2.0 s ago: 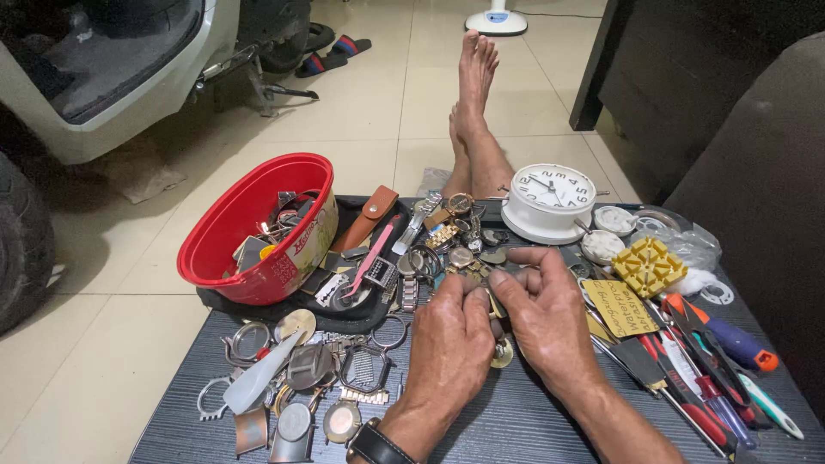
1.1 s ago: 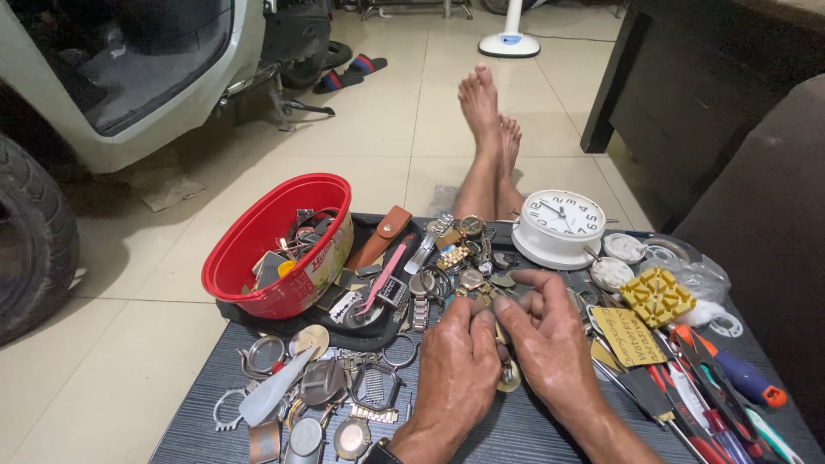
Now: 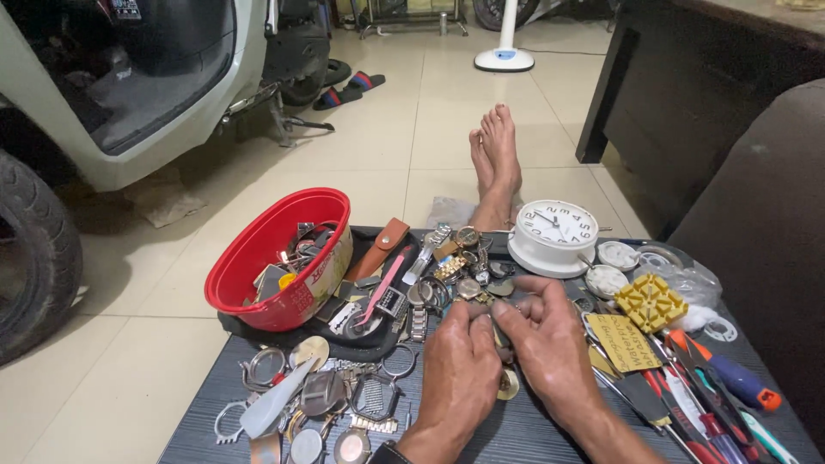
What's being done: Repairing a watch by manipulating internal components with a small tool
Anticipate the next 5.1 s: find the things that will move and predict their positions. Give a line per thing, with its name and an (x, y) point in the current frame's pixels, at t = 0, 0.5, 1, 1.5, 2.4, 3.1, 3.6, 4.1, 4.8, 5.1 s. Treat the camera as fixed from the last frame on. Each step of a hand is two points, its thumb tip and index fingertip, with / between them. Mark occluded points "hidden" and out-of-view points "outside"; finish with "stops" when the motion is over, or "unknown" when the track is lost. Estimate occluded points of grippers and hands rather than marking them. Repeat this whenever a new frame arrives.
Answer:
small dark piece of sandpaper: (499, 324) (503, 310) (500, 323) (510, 311) (497, 329) (500, 342) (499, 325) (496, 330) (499, 319) (500, 325)
left hand: (483, 323)/(490, 323) (486, 322)/(491, 326) (481, 322)/(487, 325) (492, 330)/(502, 331) (478, 325)/(474, 299) (473, 325)/(468, 293) (484, 326)/(489, 314) (476, 323)/(488, 315) (486, 333)/(482, 298) (486, 330)/(479, 295)
right hand: (500, 312)/(513, 285) (505, 297)/(511, 282) (501, 309)/(511, 281) (510, 297)/(517, 283) (491, 317)/(503, 287) (493, 328)/(495, 292) (497, 311)/(510, 286) (492, 316)/(504, 293) (494, 303)/(502, 289) (492, 312)/(501, 284)

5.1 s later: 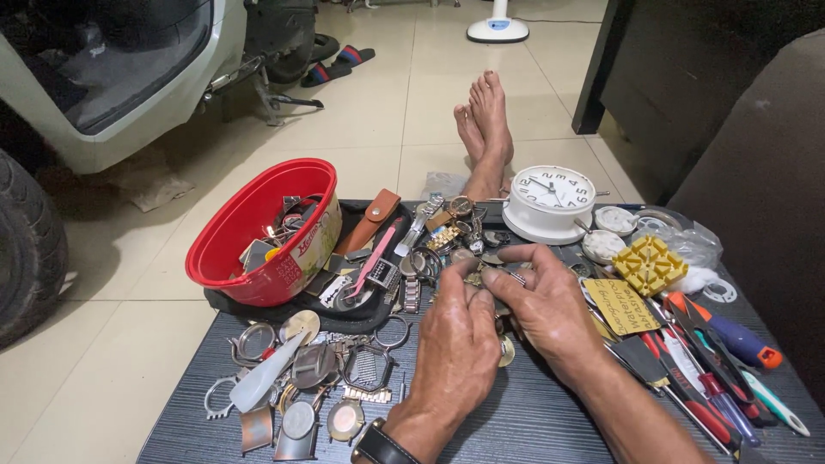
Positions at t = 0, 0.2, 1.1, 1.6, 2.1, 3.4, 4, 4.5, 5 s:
gold-cased wristwatch with metal band: (496, 304) (495, 307) (499, 303) (494, 305) (499, 305) (482, 300) (489, 301) (485, 308) (475, 286)
small dark piece of sandpaper: (498, 294) (498, 297) (499, 287) (497, 297) (496, 286) (503, 304) (496, 273) (493, 297) (518, 272)
left hand: (483, 299)/(475, 263) (480, 297)/(468, 255) (483, 298)/(473, 259) (475, 293)/(468, 258) (481, 299)/(474, 260) (458, 289)/(458, 266) (480, 293)/(480, 274) (471, 292)/(479, 277) (464, 287)/(470, 274)
right hand: (490, 281)/(498, 253) (488, 282)/(502, 252) (494, 269)/(503, 259) (489, 281)/(499, 257) (490, 269)/(503, 258) (487, 298)/(493, 256) (505, 277)/(507, 255) (496, 287)/(499, 263) (527, 264)/(534, 252)

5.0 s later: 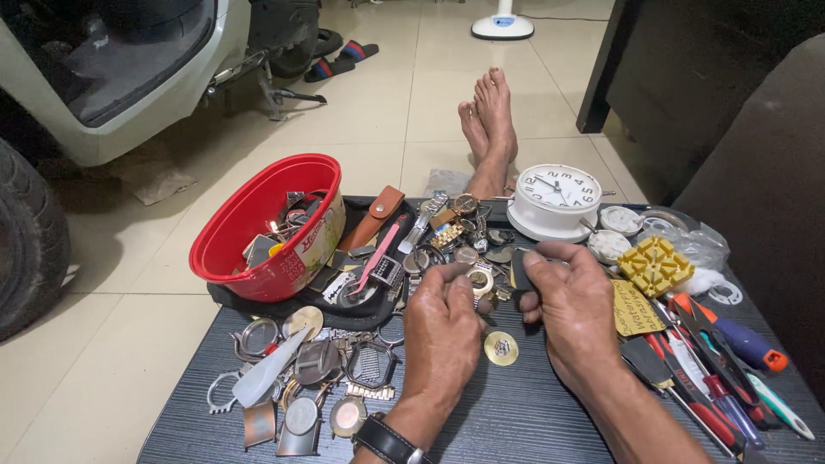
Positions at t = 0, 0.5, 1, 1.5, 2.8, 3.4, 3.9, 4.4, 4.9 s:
gold-cased wristwatch with metal band: (478, 282) (482, 302) (485, 306) (491, 305) (490, 299) (489, 295) (493, 299) stops
small dark piece of sandpaper: (521, 269) (496, 293) (495, 294) (497, 285) (496, 285) (503, 278) (499, 278) (497, 288) (498, 289)
left hand: (467, 283)/(473, 270) (469, 285)/(475, 274) (469, 289)/(479, 283) (482, 290)/(485, 277) (474, 284)/(484, 280) (474, 284)/(484, 277) (480, 289)/(489, 283) (474, 287)/(476, 264) (478, 294)/(477, 266)
right hand: (530, 261)/(538, 250) (500, 285)/(505, 262) (497, 283)/(503, 268) (504, 278)/(508, 261) (501, 274)/(508, 255) (498, 276)/(502, 252) (502, 268)/(511, 249) (499, 276)/(511, 247) (495, 275)/(514, 268)

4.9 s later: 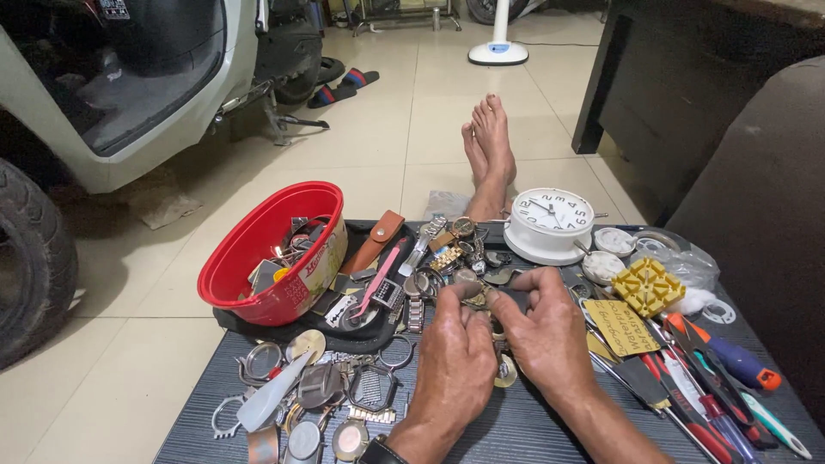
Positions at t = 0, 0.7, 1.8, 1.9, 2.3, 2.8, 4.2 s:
right hand: (495, 300)/(513, 292) (494, 300)/(514, 278) (492, 303)/(509, 301) (492, 306)/(507, 304) (487, 308)/(500, 306) (505, 301)/(514, 288) (491, 305)/(496, 309)

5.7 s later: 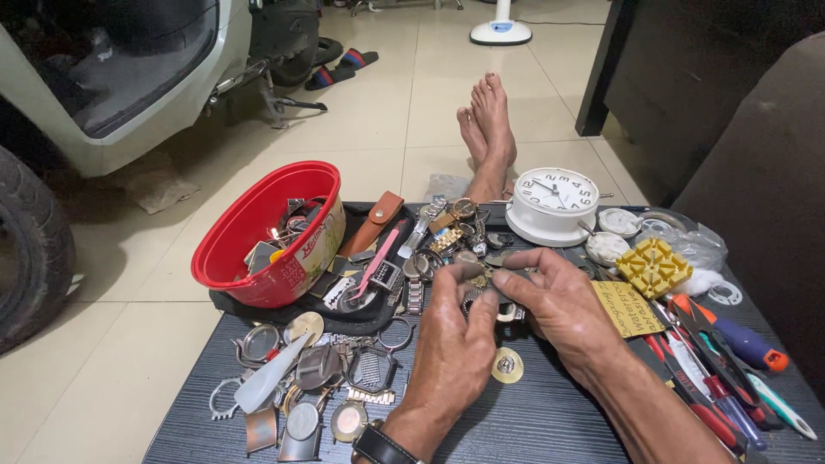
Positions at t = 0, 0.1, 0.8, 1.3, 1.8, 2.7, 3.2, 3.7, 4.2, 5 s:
gold-cased wristwatch with metal band: (498, 308) (480, 300) (475, 298) (491, 306) (482, 298) (489, 290) (505, 314) (504, 312) (509, 311) (498, 308)
left hand: (488, 298)/(477, 269) (482, 292)/(465, 261) (490, 302)/(463, 260) (492, 310)/(479, 270) (485, 304)/(486, 283) (482, 286)/(429, 255) (494, 301)/(502, 293) (507, 323)/(509, 318) (511, 311)/(507, 324) (499, 308)/(501, 312)
right hand: (500, 280)/(500, 265) (501, 292)/(500, 266) (505, 284)/(504, 268) (504, 279)/(507, 267) (501, 289)/(503, 259) (514, 282)/(508, 257) (509, 276)/(509, 272) (511, 286)/(519, 274) (516, 284)/(519, 273) (500, 277)/(496, 264)

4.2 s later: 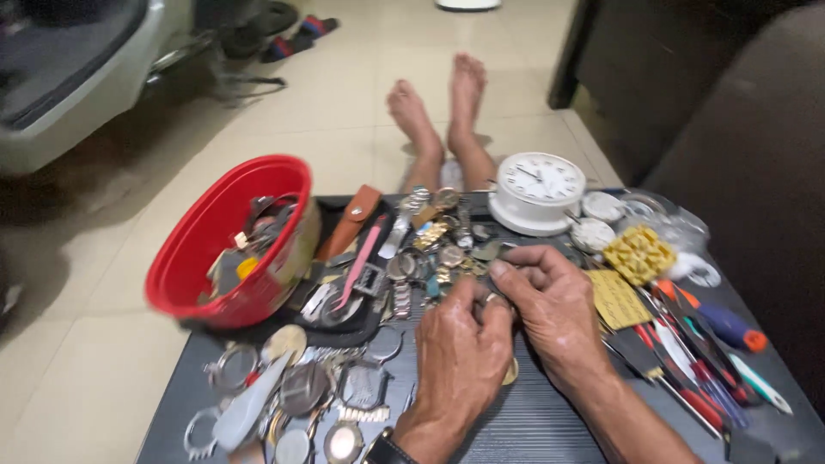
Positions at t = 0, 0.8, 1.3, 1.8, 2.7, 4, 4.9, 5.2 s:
gold-cased wristwatch with metal band: (494, 303) (482, 301) (476, 301) (467, 302) (468, 302) (469, 303) (472, 309) (476, 309)
small dark piece of sandpaper: (500, 282) (485, 278) (482, 277) (471, 284) (472, 286) (477, 277) (477, 281) (483, 274)
left hand: (496, 305)/(492, 318) (483, 302)/(486, 304) (475, 305)/(481, 306) (465, 307)/(473, 300) (467, 310)/(475, 301) (465, 322)/(475, 289) (474, 324)/(492, 300) (471, 323)/(487, 297)
right hand: (500, 275)/(501, 263) (482, 269)/(478, 254) (479, 268)/(477, 253) (464, 277)/(464, 264) (467, 281)/(462, 267) (474, 261)/(478, 250) (477, 268)/(482, 251) (487, 260)/(488, 249)

